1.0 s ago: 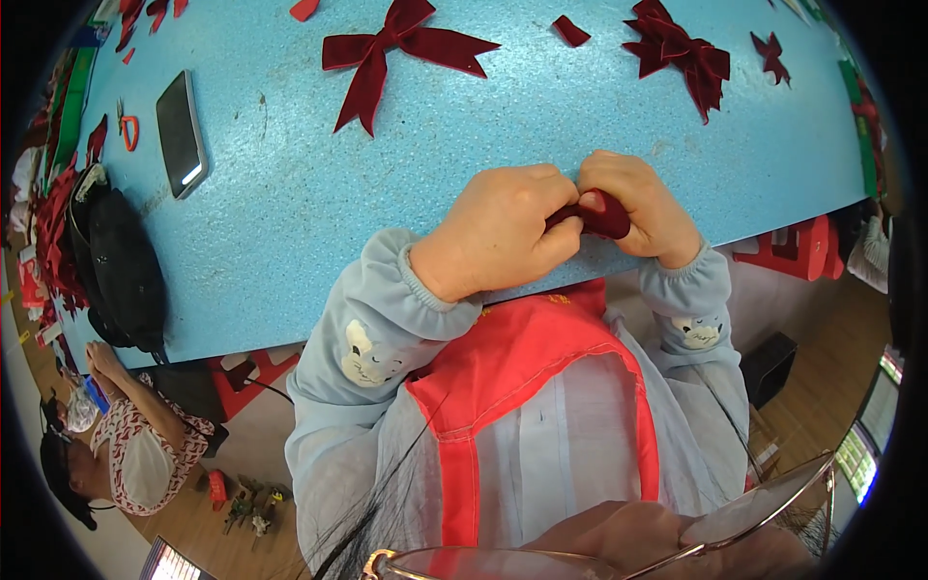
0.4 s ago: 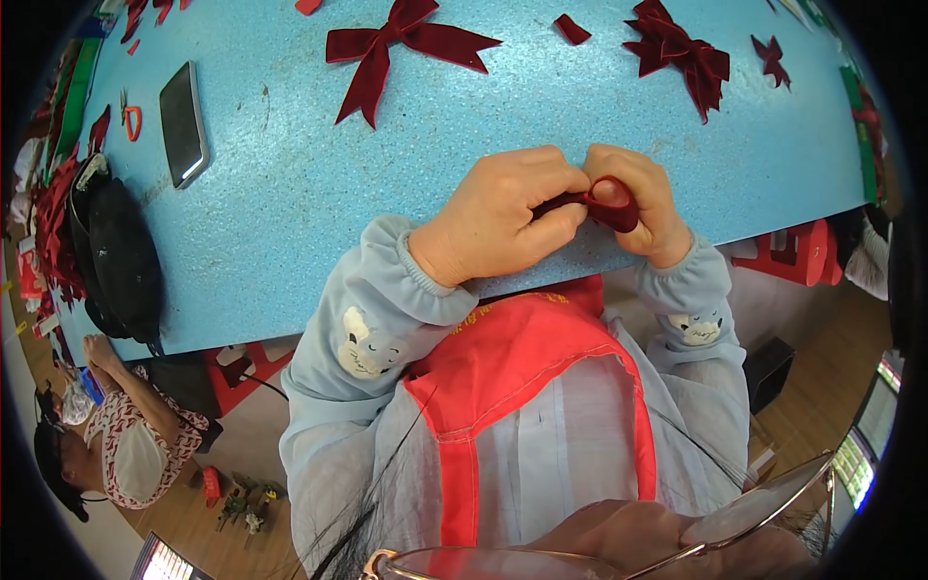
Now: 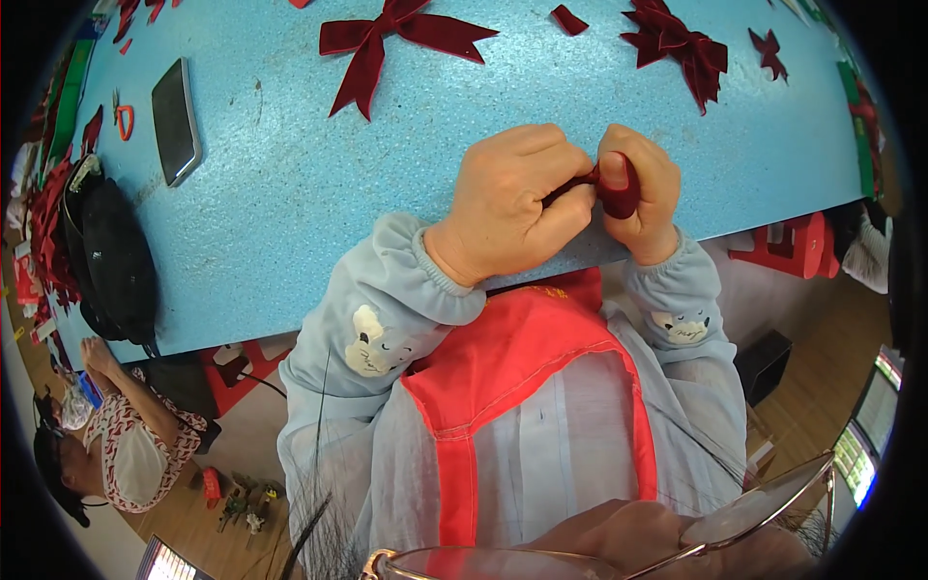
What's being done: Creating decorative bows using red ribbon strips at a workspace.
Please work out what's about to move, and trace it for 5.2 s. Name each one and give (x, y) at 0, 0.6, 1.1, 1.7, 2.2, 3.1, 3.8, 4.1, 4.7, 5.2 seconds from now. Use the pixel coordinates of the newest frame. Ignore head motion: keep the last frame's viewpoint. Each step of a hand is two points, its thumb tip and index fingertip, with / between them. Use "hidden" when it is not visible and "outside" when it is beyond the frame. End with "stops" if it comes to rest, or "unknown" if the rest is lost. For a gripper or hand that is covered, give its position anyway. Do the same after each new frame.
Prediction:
dark red velvet ribbon bow: (597, 180) (594, 162) (591, 156) (578, 186) (576, 180) (574, 171) (575, 154) (569, 158) (571, 156) (635, 104)
left hand: (586, 192)/(592, 177) (529, 164)/(541, 125) (539, 171)/(548, 131) (564, 168)/(575, 143) (570, 158)/(583, 171) (553, 149)/(564, 163) (578, 154)/(583, 147) (587, 172)/(582, 157) (586, 168)/(581, 151) (599, 217)/(590, 192)
right hand: (591, 157)/(606, 166) (627, 136)/(619, 151) (626, 133)/(617, 145) (597, 160)/(605, 165) (592, 164)/(603, 167) (595, 146)/(608, 156) (603, 130)/(592, 139) (598, 127)/(581, 135) (608, 130)/(598, 126) (665, 95)/(651, 93)

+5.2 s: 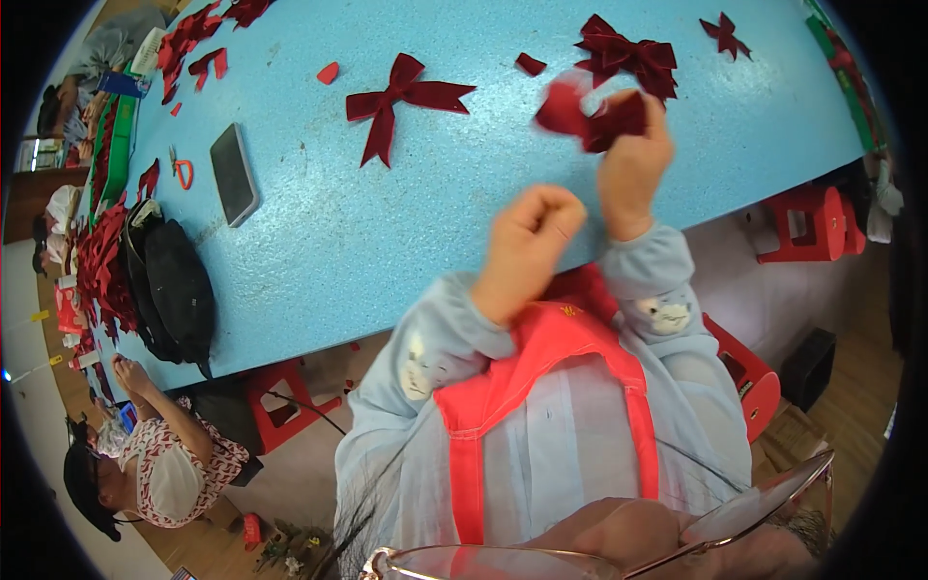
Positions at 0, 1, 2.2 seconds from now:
dark red velvet ribbon bow: (593, 119) (533, 173) (533, 185)
left hand: (577, 215)/(569, 198) (529, 179)/(535, 172) (520, 190)/(538, 193)
right hand: (616, 104)/(604, 106) (529, 149)/(524, 148) (554, 166)/(520, 140)

